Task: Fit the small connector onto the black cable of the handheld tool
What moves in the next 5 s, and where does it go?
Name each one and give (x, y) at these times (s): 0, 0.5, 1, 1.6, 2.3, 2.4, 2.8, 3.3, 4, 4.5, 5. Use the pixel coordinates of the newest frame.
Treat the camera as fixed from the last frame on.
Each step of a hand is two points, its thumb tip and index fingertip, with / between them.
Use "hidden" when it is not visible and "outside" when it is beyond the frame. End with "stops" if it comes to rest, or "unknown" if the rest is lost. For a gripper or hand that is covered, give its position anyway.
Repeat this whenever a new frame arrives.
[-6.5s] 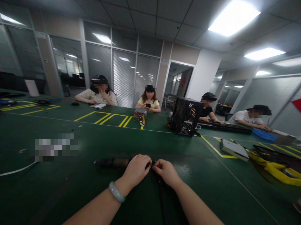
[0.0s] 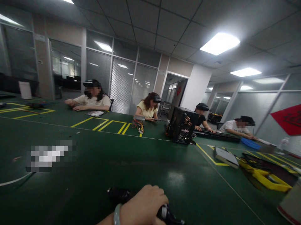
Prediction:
black electric screwdriver: (136, 201) (136, 200) (133, 192) (117, 177) (118, 177) stops
black cable with small connector: hidden hidden hidden (162, 172) (162, 178) (162, 179) (162, 186) (162, 186) (164, 189) stops
left hand: outside/(166, 207) (167, 223)/(168, 206) (162, 203)/(165, 192) (144, 177)/(147, 171) (147, 176)/(147, 171) (147, 175)/(148, 171) (148, 174)/(150, 171) (148, 175)/(150, 171) (149, 176)/(150, 174) (150, 176)/(148, 176) (149, 176)/(148, 176)

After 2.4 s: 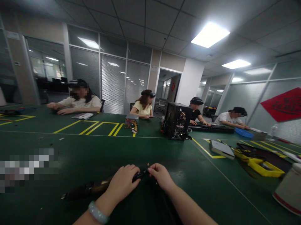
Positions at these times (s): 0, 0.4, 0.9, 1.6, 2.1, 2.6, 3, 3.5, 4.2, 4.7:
black cable with small connector: (157, 181) (157, 189) (156, 189) (159, 192) (158, 194) (156, 193) (156, 193) (156, 192) (155, 192) (157, 190)
left hand: (139, 179)/(140, 174) (140, 178)/(143, 174) (140, 178)/(143, 174) (141, 180)/(142, 177) (142, 180)/(140, 180) (141, 180)/(140, 179) (141, 180)/(140, 179) (141, 181)/(140, 180) (142, 181)/(142, 180) (141, 181)/(140, 175)
right hand: (149, 169)/(149, 171) (148, 177)/(148, 177) (148, 178)/(148, 178) (150, 183)/(150, 184) (149, 187)/(149, 189) (148, 185)/(148, 185) (147, 185)/(148, 186) (147, 184)/(148, 185) (149, 182)/(150, 183) (150, 179)/(150, 181)

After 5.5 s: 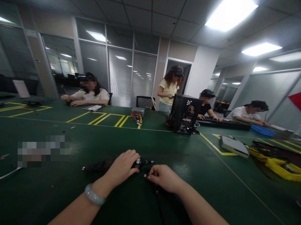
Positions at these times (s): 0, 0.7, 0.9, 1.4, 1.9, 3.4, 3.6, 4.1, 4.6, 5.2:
left hand: (138, 171)/(139, 161) (141, 173)/(145, 170) (143, 173)/(146, 171) (142, 173)/(145, 171) (142, 173)/(145, 171) (144, 172)/(146, 173) stops
right hand: (149, 178)/(149, 179) (151, 168)/(150, 169) (152, 171)/(151, 171) (152, 169)/(151, 171) (151, 170)/(150, 172) (151, 172)/(149, 173) (150, 172)/(149, 173) (150, 172)/(150, 174) (150, 174)/(151, 173) (151, 173)/(150, 176)

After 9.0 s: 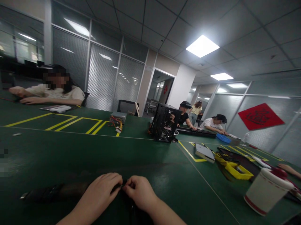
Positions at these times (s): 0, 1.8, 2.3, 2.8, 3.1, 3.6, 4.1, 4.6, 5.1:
black electric screwdriver: (74, 190) (76, 190) (75, 190) (75, 190) (75, 190) (79, 189) stops
black cable with small connector: (131, 203) (131, 201) (124, 188) (123, 191) (128, 199) (130, 203) stops

